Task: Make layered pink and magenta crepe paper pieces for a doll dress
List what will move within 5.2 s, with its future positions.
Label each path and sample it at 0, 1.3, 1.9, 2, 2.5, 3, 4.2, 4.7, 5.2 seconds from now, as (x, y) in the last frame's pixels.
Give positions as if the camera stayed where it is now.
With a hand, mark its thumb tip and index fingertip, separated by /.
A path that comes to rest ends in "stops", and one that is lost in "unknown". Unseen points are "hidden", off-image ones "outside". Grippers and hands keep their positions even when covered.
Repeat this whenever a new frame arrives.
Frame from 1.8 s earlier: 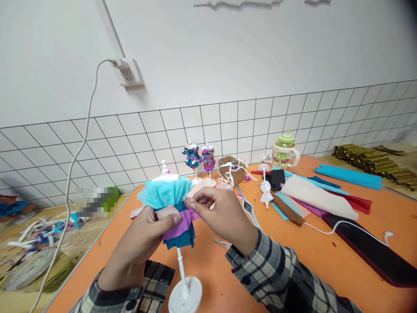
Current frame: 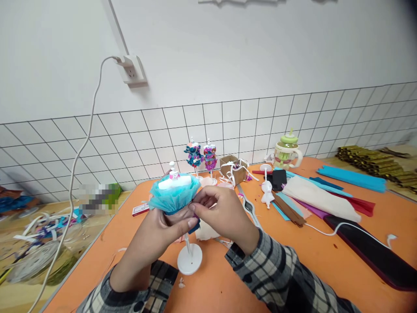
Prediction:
mini mannequin with turquoise paper dress: (179, 205) (171, 207) (160, 199) (160, 199) (159, 199) (158, 198) (224, 179) (216, 178) (210, 177)
layered pink and purple paper strip: (182, 216) (176, 215) (169, 206) (170, 206) (170, 211) (167, 202) (181, 251) (172, 260) (184, 264)
left hand: (200, 222)/(194, 205) (187, 212)/(181, 196) (178, 200)/(169, 188) (178, 199)/(170, 183) (174, 207)/(159, 208) (172, 194)/(164, 186) (170, 261)/(179, 244) (156, 257)/(172, 243) (163, 259)/(162, 263)
right hand: (193, 209)/(193, 208) (189, 203)/(189, 190) (183, 217)/(178, 194) (183, 213)/(176, 198) (181, 217)/(175, 202) (185, 230)/(185, 226) (215, 199)/(213, 199) unknown

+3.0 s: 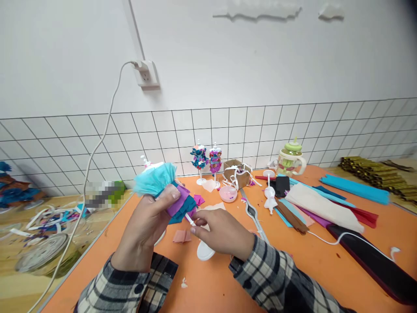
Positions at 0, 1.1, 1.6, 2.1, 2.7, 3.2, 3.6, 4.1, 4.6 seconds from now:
mini mannequin with turquoise paper dress: (169, 196) (229, 181) (221, 180) (214, 179) stops
layered pink and purple paper strip: (177, 200) (184, 250) (174, 257) (186, 261) (169, 271) (184, 251) (198, 253) (194, 250) (194, 259)
left hand: (183, 192)/(175, 184) (174, 259)/(183, 243) (161, 254)/(177, 241) (168, 257)/(167, 261) (176, 244)/(175, 241) (172, 233)/(168, 226) (180, 249)/(182, 238) (208, 197)/(207, 192) (199, 188)/(196, 195)
right hand: (191, 229)/(192, 225) (219, 200)/(217, 201) unknown

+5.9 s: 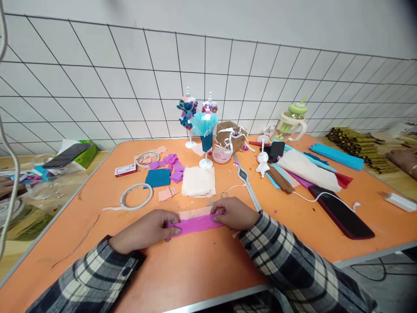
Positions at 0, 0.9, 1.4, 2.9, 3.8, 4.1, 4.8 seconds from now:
magenta crepe paper strip: (195, 225) (199, 226) (200, 228) (158, 205) (173, 223) (173, 228) (170, 242)
small metal scissors: (218, 199) (218, 199) (218, 199) (220, 226) (192, 227) (188, 233) (192, 241)
left hand: (184, 230)/(172, 236) (178, 232)/(164, 241) (176, 233)/(164, 238) (167, 201)/(168, 188) (181, 219)/(185, 194) (182, 221)/(181, 225) (184, 237)/(179, 238)
right hand: (214, 218)/(211, 217) (230, 221)/(222, 216) (232, 223)/(224, 215) (219, 232)/(218, 224) (188, 245)/(197, 237) (189, 256)/(192, 246) (200, 260)/(196, 254)

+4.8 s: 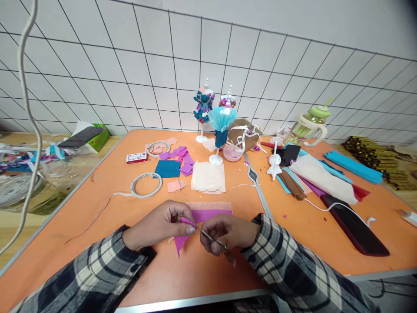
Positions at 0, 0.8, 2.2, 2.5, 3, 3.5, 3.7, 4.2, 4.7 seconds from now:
magenta crepe paper strip: (184, 235) (186, 225) (189, 236) (189, 237) (191, 240) (191, 241) (191, 241) (194, 237) (192, 237)
small metal scissors: (210, 237) (209, 232) (208, 242) (208, 244) (206, 253) (204, 252) (205, 255) (200, 254) (200, 253)
left hand: (197, 231)/(190, 231) (193, 212)/(191, 216) (202, 237)/(196, 241) (202, 240)/(198, 243) (202, 253)/(195, 255) (202, 255)/(199, 254) (201, 257)/(198, 257) stops
right hand: (212, 256)/(206, 249) (214, 257)/(204, 247) (210, 268)/(202, 257) (208, 268)/(200, 259) (213, 289)/(193, 278) (208, 283)/(194, 276) (211, 294)/(192, 282) (206, 285)/(192, 279) (206, 283)/(192, 277)

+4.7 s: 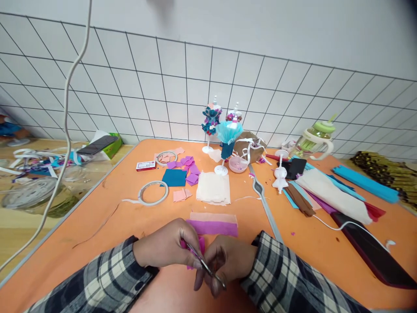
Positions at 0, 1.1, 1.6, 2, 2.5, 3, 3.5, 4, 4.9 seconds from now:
magenta crepe paper strip: (197, 248) (189, 252) (188, 252) (191, 238) (190, 246) (196, 242) hidden (333, 245) (227, 195)
small magenta paper offcut: hidden hidden hidden hidden hidden hidden (184, 216) (175, 199) (160, 170)
small metal scissors: (205, 266) (206, 260) (207, 258) (209, 246) (212, 243) (220, 226) (239, 212) (247, 204) (226, 190)
left hand: (206, 272)/(201, 271) (205, 264)/(202, 264) (206, 261)/(203, 257) (206, 246)/(202, 248) (203, 229)/(204, 235) (201, 226)/(204, 231) (195, 200)/(195, 184) (188, 152)/(177, 135) (190, 190)/(191, 171)
right hand: (211, 299)/(195, 293) (208, 290)/(199, 285) (211, 283)/(200, 280) (209, 265)/(205, 265) (212, 260)/(201, 262) (221, 244)/(213, 243) (216, 227)/(228, 216) (226, 206)/(232, 204) (220, 200)/(222, 192)

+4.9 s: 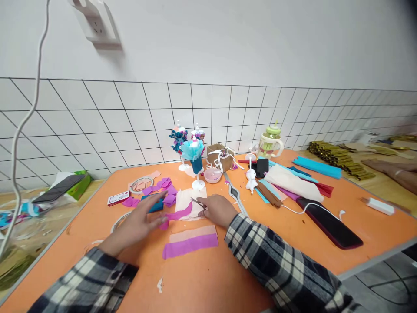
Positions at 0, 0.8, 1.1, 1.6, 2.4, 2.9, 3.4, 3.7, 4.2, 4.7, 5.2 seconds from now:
small metal scissors: (200, 204) (185, 212) stops
white double-sided tape roll: (123, 224) (124, 212) (144, 208) (164, 208) (161, 220) (147, 221) (109, 207) (120, 217) stops
short piece of white tape: hidden hidden hidden hidden hidden hidden (205, 226) (203, 233) (187, 241) (183, 237) (185, 236)
left hand: (166, 214)/(167, 194) (125, 213)/(131, 219) (146, 224)/(148, 192) (178, 230)/(156, 196) (183, 232)/(168, 202) (180, 234)/(153, 203) (113, 211)/(111, 201) (134, 221)/(131, 218) (185, 249)/(185, 239) (173, 241)/(180, 240) (168, 238)/(179, 235)
right hand: (199, 216)/(200, 207) (189, 216)/(190, 209) (196, 207)/(195, 203) (181, 236)/(182, 236) (184, 240)/(190, 224) (181, 236)/(201, 222) (204, 208)/(203, 204) (198, 237)/(193, 205) (194, 247)/(188, 202) (188, 248)/(182, 222) (195, 232)/(191, 238)

